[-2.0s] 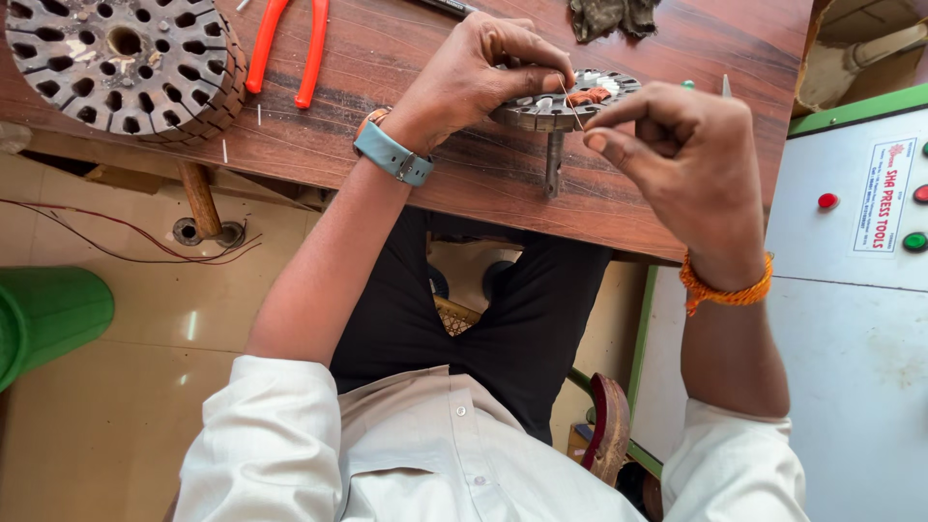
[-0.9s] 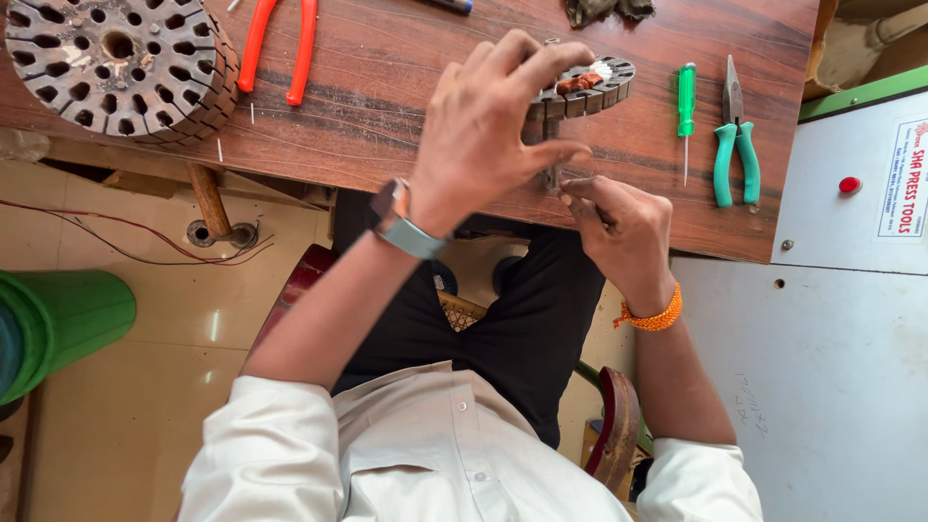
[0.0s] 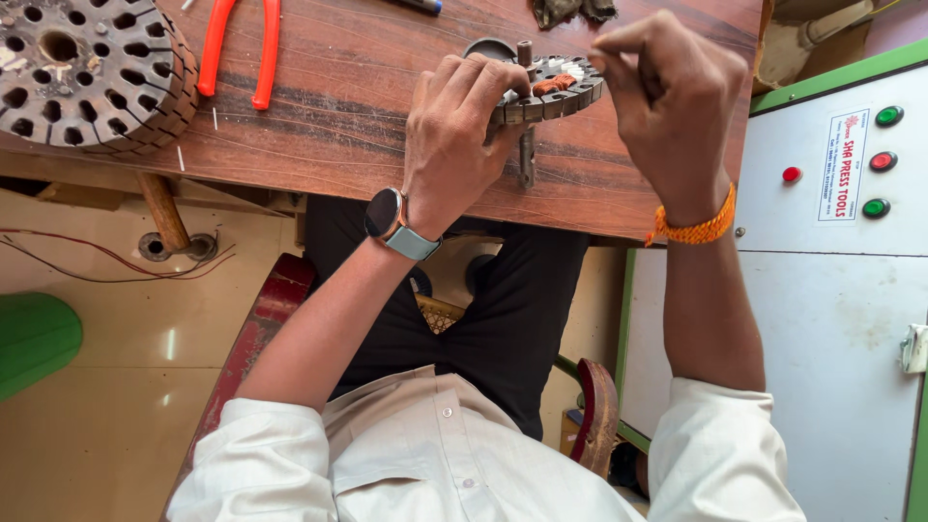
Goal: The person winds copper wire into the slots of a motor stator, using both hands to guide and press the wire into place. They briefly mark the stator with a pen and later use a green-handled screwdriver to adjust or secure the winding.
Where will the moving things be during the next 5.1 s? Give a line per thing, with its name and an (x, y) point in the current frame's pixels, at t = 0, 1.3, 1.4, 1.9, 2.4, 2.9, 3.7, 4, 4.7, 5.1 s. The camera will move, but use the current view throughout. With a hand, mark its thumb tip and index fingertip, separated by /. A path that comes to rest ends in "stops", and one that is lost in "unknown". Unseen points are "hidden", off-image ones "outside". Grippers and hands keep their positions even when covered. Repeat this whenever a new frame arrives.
thin copper wire strand: (583, 61) (551, 22) (547, 15) (583, 74) (537, 105) (522, 141) (571, 85) (545, 71) (523, 46) (539, 51)
left hand: (520, 115)/(521, 86) (574, 64)/(577, 36) (574, 79)/(572, 58) (543, 50)/(553, 37) (528, 58)/(539, 40) (539, 131)/(530, 37) (503, 131)/(521, 81) (509, 130)/(523, 81) (536, 134)/(515, 86) (550, 63)/(549, 51)
right hand: (602, 40)/(611, 49) (564, 2)/(582, 6) outside (608, 86)/(609, 88) (564, 134)/(549, 119) (543, 166)/(532, 155) (584, 69)/(594, 73) (563, 63)/(576, 67) (537, 37)/(555, 25) (548, 31)/(563, 25)

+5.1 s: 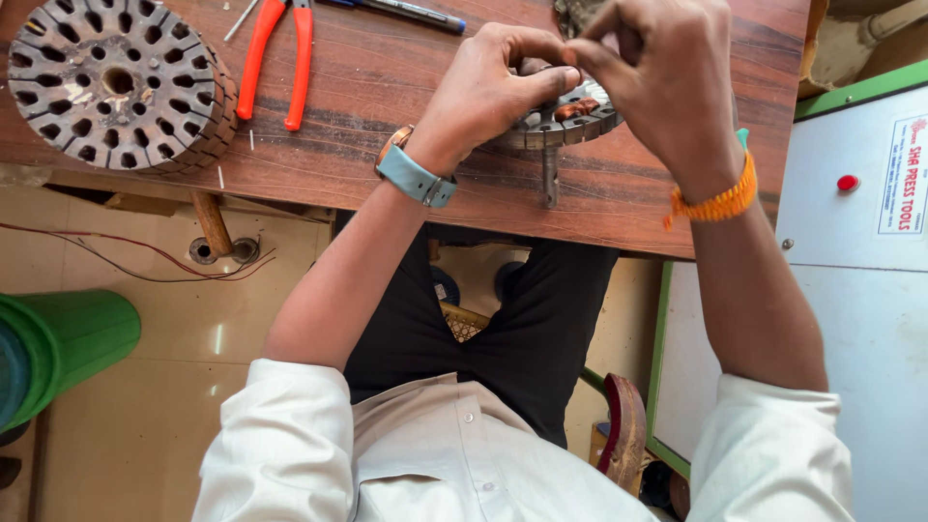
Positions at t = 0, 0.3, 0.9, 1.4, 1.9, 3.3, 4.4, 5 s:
slotted motor stator with shaft and copper coils: (563, 116) (552, 116) (560, 110) (567, 109) (562, 115) (533, 117) (539, 116) (527, 117)
thin copper wire strand: (567, 67) (582, 107) (554, 143) (587, 169) (587, 112) (531, 110) (519, 156) (506, 163)
left hand: (578, 78)/(578, 65) (556, 90)/(564, 76) (546, 101)/(554, 89) (552, 138)/(557, 85) (543, 144)/(544, 103) (512, 112)/(523, 98) (506, 111)/(513, 94) (484, 109)/(496, 99)
right hand: (575, 47)/(592, 40) (595, 111)/(599, 105) (559, 165)/(566, 168) (613, 177)/(606, 180) (604, 109)/(606, 105) (551, 113)/(571, 104) (522, 189)/(530, 195) (511, 183)/(521, 189)

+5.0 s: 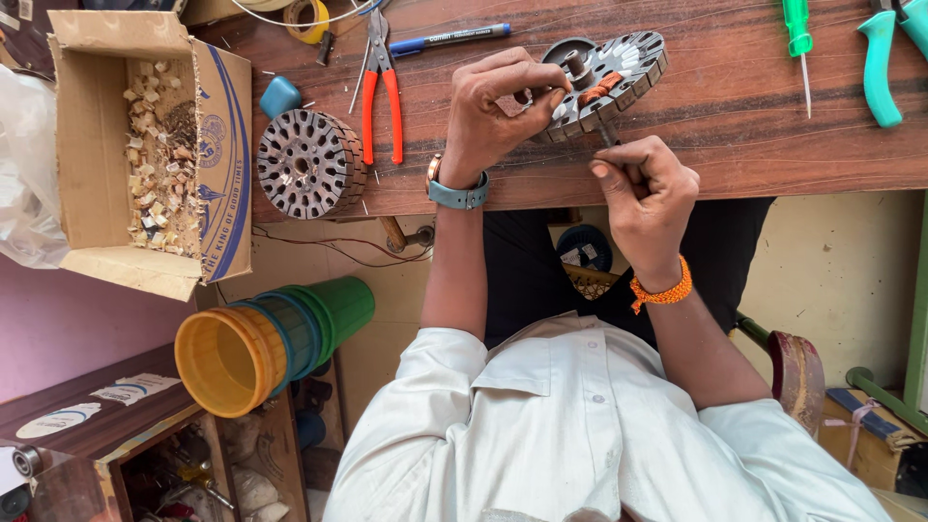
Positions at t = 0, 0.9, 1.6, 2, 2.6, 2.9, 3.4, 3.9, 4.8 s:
slotted motor stator with shaft and copper coils: (600, 87) (607, 86) (605, 90) (616, 86) (620, 84) (617, 86) (625, 83) stops
thin copper wire strand: (586, 139) (637, 120) (589, 27) (600, 17) (605, 119) (603, 123) (666, 125) (655, 99) (610, 64)
left hand: (556, 93)/(562, 82) (599, 120)/(574, 97) (609, 127)/(580, 92) (613, 59)/(624, 44) (595, 89)/(603, 70) (587, 88)/(597, 74) (620, 119)/(589, 82) (620, 124)/(594, 99) (605, 131)/(596, 97)
right hand: (593, 158)/(605, 160) (663, 109)/(671, 115) (603, 8)/outside outside (617, 136)/(624, 131) (615, 150)/(618, 149) (701, 131)/(701, 122) (670, 88)/(679, 90) (618, 54)/(647, 38)

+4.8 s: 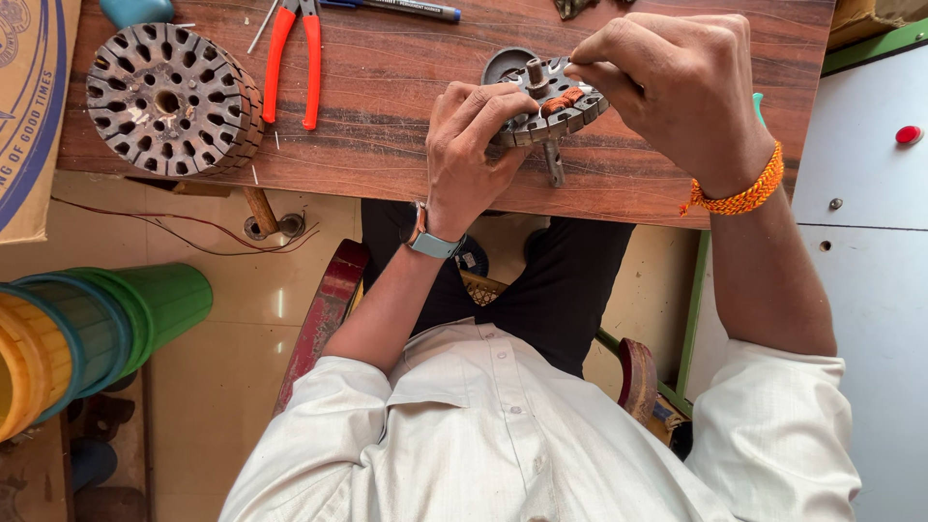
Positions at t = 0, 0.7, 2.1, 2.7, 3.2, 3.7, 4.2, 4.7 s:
thin copper wire strand: (558, 74) (536, 61) (577, 107) (580, 125) (564, 114) (552, 147) (606, 147) (572, 113)
left hand: (525, 139)/(531, 104) (537, 95)/(534, 75) (562, 97)/(572, 78) (547, 90)/(557, 79) (551, 91)/(561, 77) (561, 109)/(560, 81) (541, 125)/(543, 88) (539, 135)/(543, 90)
right hand: (567, 66)/(595, 59) (546, 42)/(569, 37) (596, 114)/(593, 111) (604, 135)/(609, 130) (585, 137)/(582, 129) (570, 169)/(558, 155) (627, 151)/(631, 148) (592, 112)/(595, 110)

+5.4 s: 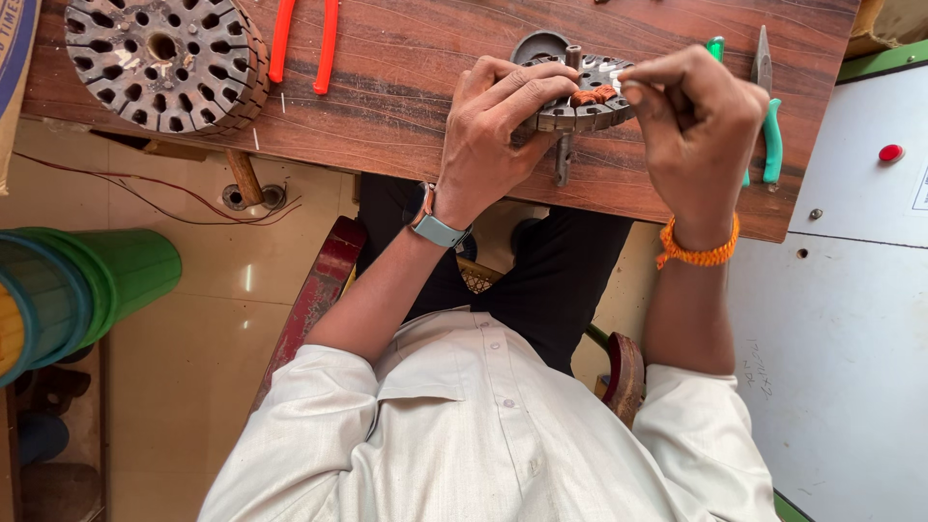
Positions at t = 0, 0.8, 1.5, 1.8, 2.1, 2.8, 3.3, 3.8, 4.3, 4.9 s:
thin copper wire strand: (609, 81) (608, 71) (575, 40) (587, 33) (600, 43) (586, 113) (564, 144) (615, 151) (614, 109) (590, 53)
left hand: (562, 128)/(572, 86) (560, 128)/(571, 86) (573, 136)/(564, 81) (584, 48)/(575, 24) (606, 63)/(599, 44) (582, 84)/(592, 74) (581, 78)/(587, 74) (577, 128)/(575, 75) (567, 123)/(570, 92) (589, 138)/(577, 86)
right hand: (629, 70)/(635, 84) (633, 63)/(637, 64) (592, 20)/(598, 12) (594, 15)/(614, 2) (606, 17)/(619, 7) (592, 135)/(604, 134) (570, 166)/(568, 168) (636, 164)/(638, 159) (632, 101)/(637, 103) (606, 32)/(617, 25)

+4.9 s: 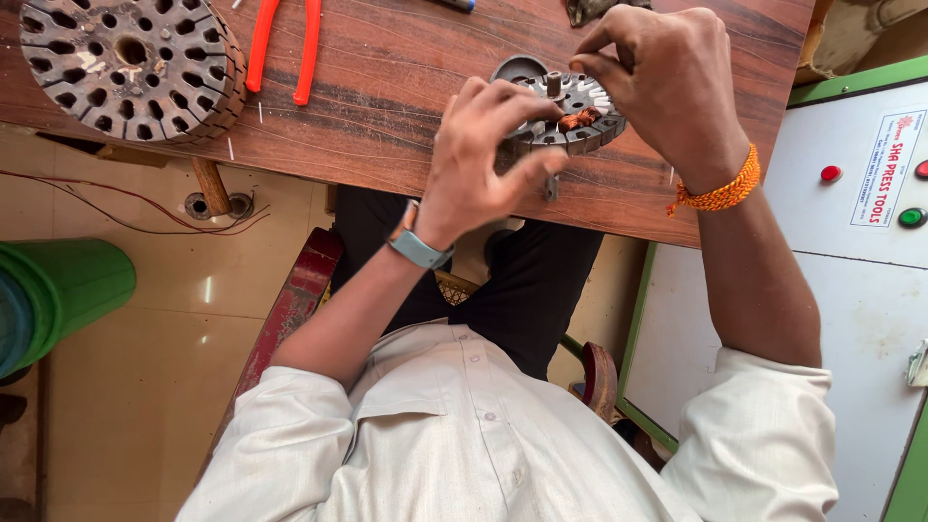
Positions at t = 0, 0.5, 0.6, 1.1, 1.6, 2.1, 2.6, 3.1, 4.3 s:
thin copper wire strand: (567, 78) (564, 64) (568, 69) (567, 139) (539, 186) (592, 179) (597, 110) (555, 59) (568, 127)
left hand: (567, 159)/(555, 109) (594, 87)/(587, 39) (578, 85)/(587, 66) (568, 95)/(585, 89) (547, 99)/(562, 98) (549, 141)/(542, 107) (536, 141)/(536, 112) (569, 159)/(540, 107) (570, 95)/(581, 85)
right hand: (582, 59)/(592, 54) (576, 50)/(590, 42) (576, 53)/(591, 46) (577, 161)/(590, 150) (540, 205)/(540, 205) (619, 198)/(613, 188) (617, 101)/(613, 99) (570, 36)/(574, 27) (578, 151)/(587, 146)

